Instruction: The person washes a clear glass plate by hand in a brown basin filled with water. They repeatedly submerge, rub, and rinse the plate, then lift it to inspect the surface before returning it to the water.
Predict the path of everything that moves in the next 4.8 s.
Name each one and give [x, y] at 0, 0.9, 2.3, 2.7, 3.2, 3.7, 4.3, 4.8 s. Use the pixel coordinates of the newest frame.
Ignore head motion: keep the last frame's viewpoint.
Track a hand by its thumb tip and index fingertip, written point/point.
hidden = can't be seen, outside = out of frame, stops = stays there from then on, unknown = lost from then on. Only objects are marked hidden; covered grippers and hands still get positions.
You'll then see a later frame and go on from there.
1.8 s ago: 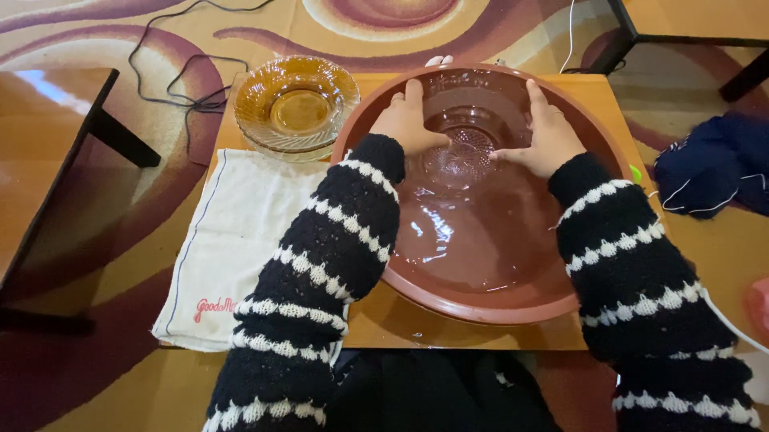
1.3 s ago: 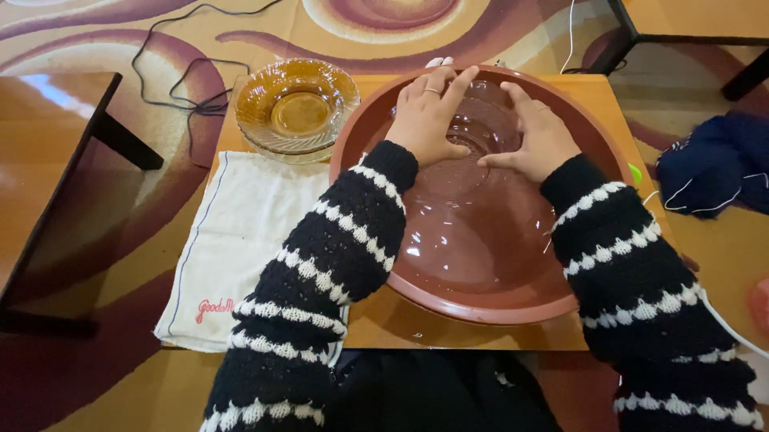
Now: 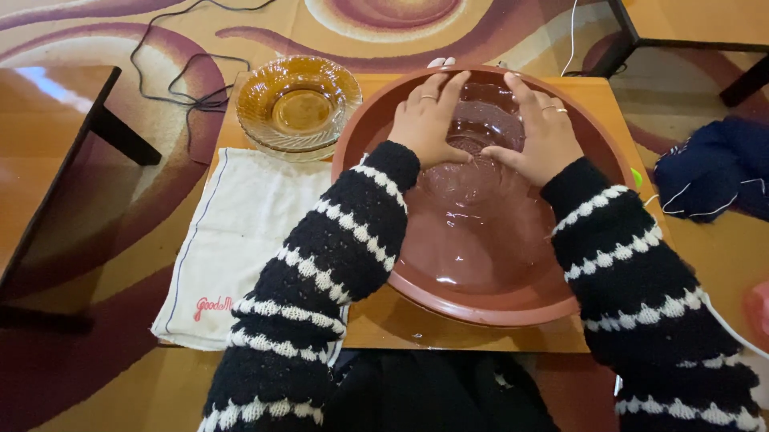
clear glass plate: [471, 150] [473, 150] [477, 138] [481, 136] [487, 126] [483, 127] [477, 118] [475, 118]
left hand: [471, 162]/[466, 72] [472, 163]/[452, 85] [462, 135]/[452, 64] [472, 151]/[468, 54] [450, 141]/[463, 56] [453, 136]/[450, 46] [451, 121]/[419, 65] [448, 116]/[418, 73]
right hand: [483, 152]/[508, 77] [487, 176]/[522, 86] [496, 150]/[530, 62] [504, 149]/[514, 65] [505, 143]/[549, 66] [502, 149]/[552, 70] [509, 149]/[544, 80] [504, 157]/[531, 89]

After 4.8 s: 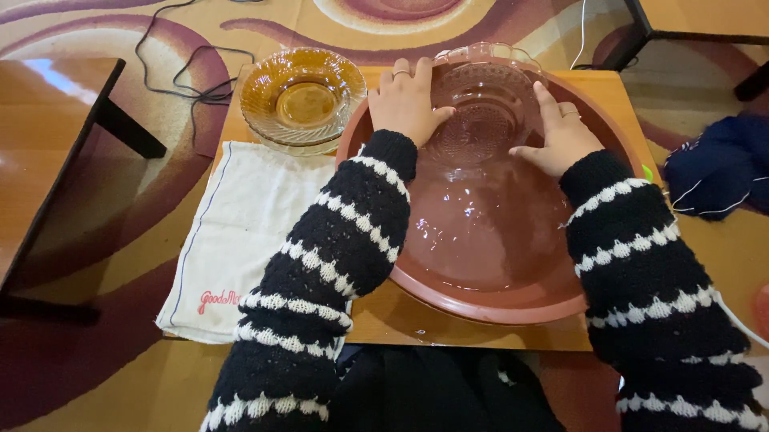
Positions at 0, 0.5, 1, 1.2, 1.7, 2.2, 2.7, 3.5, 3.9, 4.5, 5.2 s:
clear glass plate: [481, 113] [472, 133] [459, 181] [457, 194] [460, 199] [463, 199] [466, 200] [455, 204] [462, 206] [469, 205] [476, 189]
left hand: [453, 111]/[423, 66] [439, 141]/[423, 103] [433, 173]/[423, 140] [437, 172]/[425, 139] [445, 178]/[435, 141] [453, 175]/[444, 142] [460, 175]/[452, 141] [459, 180]/[448, 147] [459, 179]/[450, 144] [454, 175]/[443, 136] [465, 170]/[455, 122]
right hand: [509, 152]/[538, 83] [503, 181]/[518, 119] [486, 208]/[492, 160] [484, 220]/[483, 179] [494, 223]/[495, 180] [478, 217]/[498, 171] [480, 204]/[495, 165] [458, 182]/[474, 150] [468, 178]/[487, 154] [468, 148]/[491, 160] [482, 110]/[502, 128]

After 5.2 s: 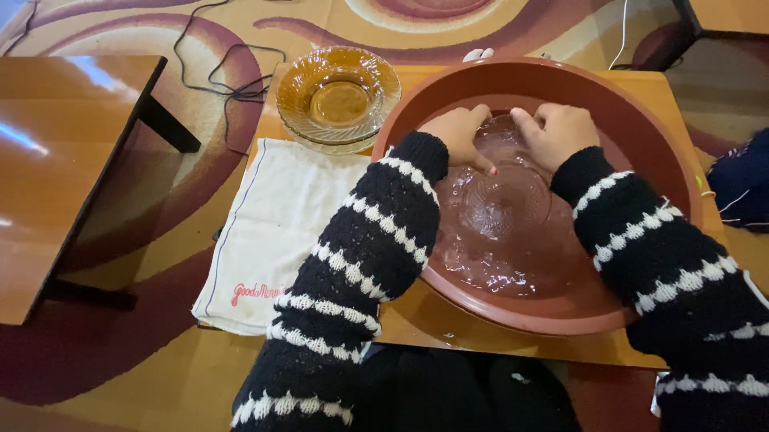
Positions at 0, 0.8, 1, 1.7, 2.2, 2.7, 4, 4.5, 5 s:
clear glass plate: [505, 192] [519, 155] [522, 147] [526, 134] [532, 121] [538, 115] [508, 152] [505, 160] [489, 187]
left hand: [495, 173]/[486, 123] [514, 155]/[513, 89] [510, 151]/[511, 83] [508, 137]/[511, 76] [511, 130]/[518, 66] [518, 121]/[530, 64] [494, 159]/[502, 92] [493, 163]/[498, 98] [480, 175]/[475, 118]
right hand: [514, 111]/[535, 130] [545, 81]/[572, 102] [543, 80]/[572, 104] [544, 81]/[573, 105] [553, 75]/[584, 99] [569, 80]/[599, 102] [531, 92]/[545, 112] [533, 89]/[549, 124] [513, 106]/[510, 126]

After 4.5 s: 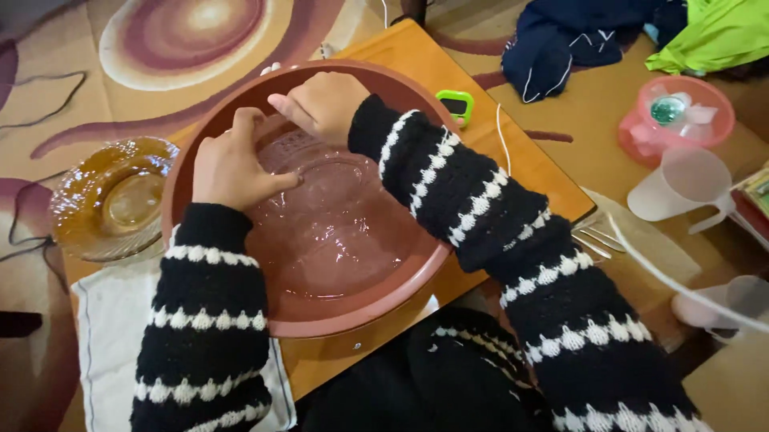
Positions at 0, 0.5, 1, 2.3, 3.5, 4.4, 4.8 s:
clear glass plate: [303, 170] [317, 195] [314, 203] [295, 139] [281, 116] [291, 126] [295, 135]
left hand: [298, 177]/[259, 121] [297, 192]/[265, 144] [298, 205]/[271, 181] [309, 168]/[253, 79] [232, 99]/[249, 69] [289, 155]/[256, 88] [270, 122]/[245, 123]
right hand: [273, 103]/[316, 121] [279, 120]/[301, 133] [286, 210]/[294, 153] [300, 164]/[256, 73] [265, 133]/[261, 67] [303, 145]/[294, 83] [302, 146]/[264, 71]

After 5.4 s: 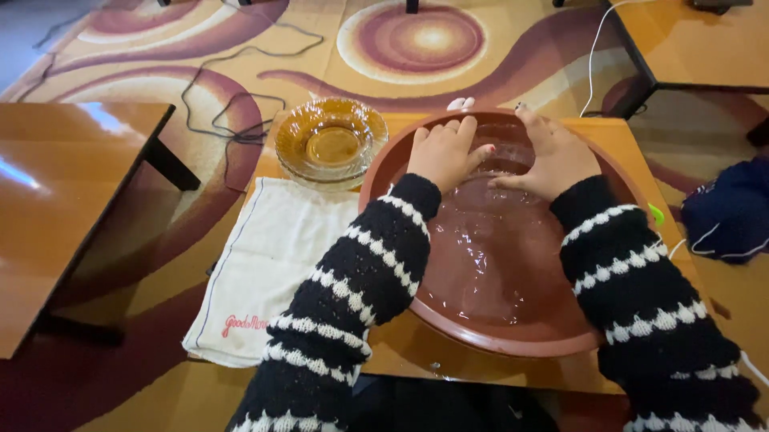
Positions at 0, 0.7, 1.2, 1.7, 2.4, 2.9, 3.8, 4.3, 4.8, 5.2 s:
clear glass plate: [495, 174] [496, 180] [485, 186] [483, 211] [480, 234] [482, 243] [493, 239] [478, 243] stops
left hand: [492, 145]/[469, 134] [495, 152]/[475, 133] [477, 136]/[459, 144] [475, 150]/[455, 161] [466, 225]/[453, 193] [467, 218]/[456, 184] [469, 193]/[456, 177] [457, 185]/[449, 173] [462, 185]/[447, 178] [470, 190]/[448, 182]
right hand: [491, 183]/[512, 108] [523, 134]/[571, 65] [501, 149]/[515, 127] [493, 159]/[511, 158] [482, 210]/[514, 207] [477, 233]/[514, 206] [453, 178]/[469, 195] [446, 196]/[469, 211] [456, 207]/[474, 205] [443, 214]/[468, 220]

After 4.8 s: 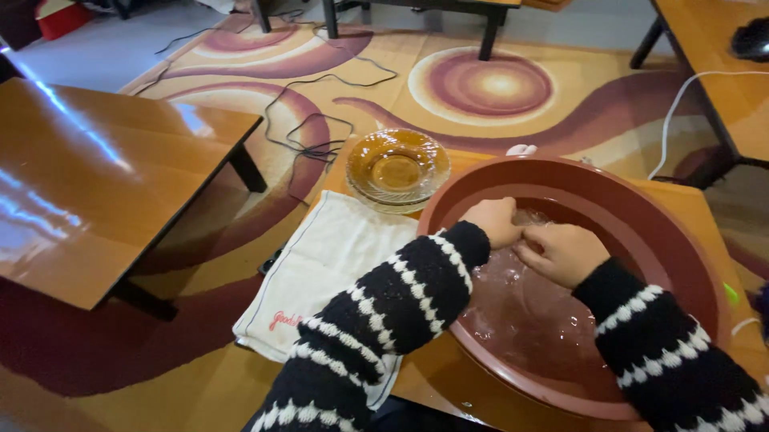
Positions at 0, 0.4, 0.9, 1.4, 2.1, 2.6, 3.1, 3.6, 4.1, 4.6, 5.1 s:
clear glass plate: [524, 282] [527, 282] [527, 284] [513, 268] [519, 277] [528, 250] [542, 239] [537, 242] [526, 270] [520, 278] [525, 257]
left hand: [525, 227]/[509, 218] [532, 233]/[509, 222] [524, 225]/[510, 220] [517, 226]/[502, 218] [513, 227]/[497, 222] [521, 217]/[517, 205] [551, 217]/[526, 202] [544, 202]/[508, 196] [522, 268]/[526, 201] [498, 280]/[515, 217] [509, 264]/[521, 194]
right hand: [515, 247]/[534, 248] [506, 250]/[529, 261] [515, 225]/[525, 225] [445, 269]/[471, 271] [464, 277]/[480, 254] [513, 214]/[528, 179] [552, 202]/[567, 194] [551, 194]/[583, 204] [543, 221]/[566, 230] [530, 283]/[550, 237] [536, 267]/[551, 194]

